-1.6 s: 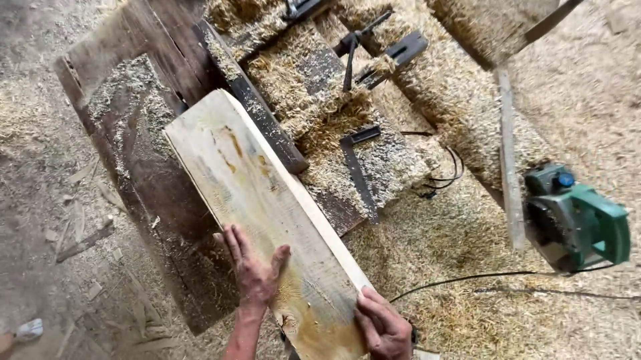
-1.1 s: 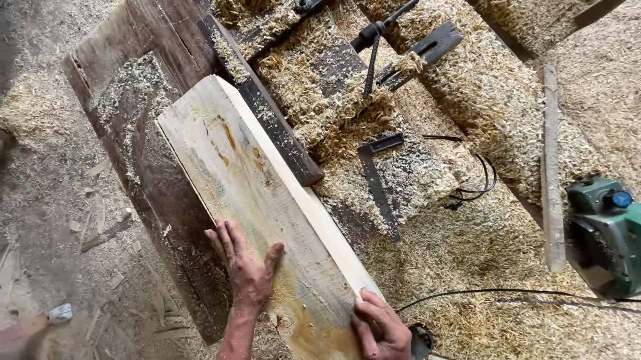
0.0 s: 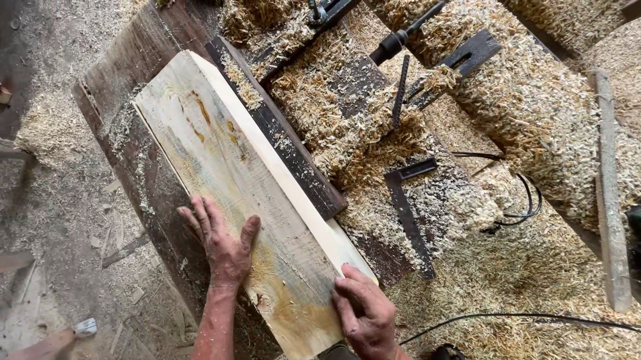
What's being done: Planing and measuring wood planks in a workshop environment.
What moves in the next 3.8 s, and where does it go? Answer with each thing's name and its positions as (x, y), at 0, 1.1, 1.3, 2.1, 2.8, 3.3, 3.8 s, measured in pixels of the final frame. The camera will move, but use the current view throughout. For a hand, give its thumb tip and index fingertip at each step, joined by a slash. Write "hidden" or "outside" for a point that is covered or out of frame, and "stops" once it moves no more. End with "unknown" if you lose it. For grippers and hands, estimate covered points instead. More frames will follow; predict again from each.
thick pale wooden block: (245, 200) (185, 180) (201, 188) (195, 130) (182, 105) (152, 76) (147, 24)
left hand: (256, 221)/(204, 197) (254, 222)/(231, 205) (277, 252)/(265, 231) (269, 200)/(259, 191) (239, 169)/(224, 157) (205, 132)/(195, 122) (182, 74)/(176, 62)
right hand: (335, 292)/(340, 280) (286, 223)/(291, 199) (292, 221)/(292, 191) (278, 195)/(278, 181) (244, 163)/(246, 149) (211, 128)/(213, 114) (187, 66)/(189, 41)

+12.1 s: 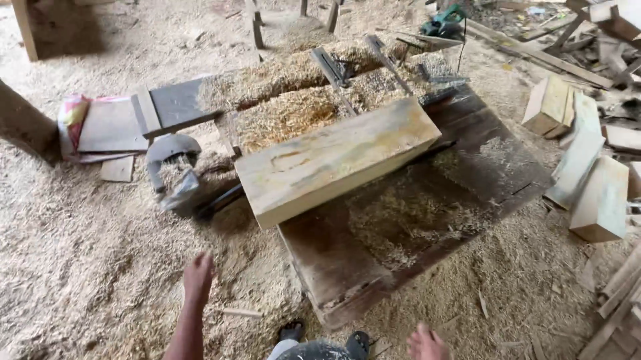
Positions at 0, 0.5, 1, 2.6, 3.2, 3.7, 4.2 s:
thick pale wooden block: (339, 160) (344, 151) (352, 154) (341, 168) (329, 205) (318, 236) (319, 237)
left hand: (209, 244)/(206, 243) (280, 175)/(250, 152) (277, 173)/(254, 152) (247, 158)/(262, 145) unknown
right hand: (421, 323)/(417, 326) (396, 309)/(394, 306) (378, 325)/(377, 326) (272, 228)/(263, 222) unknown

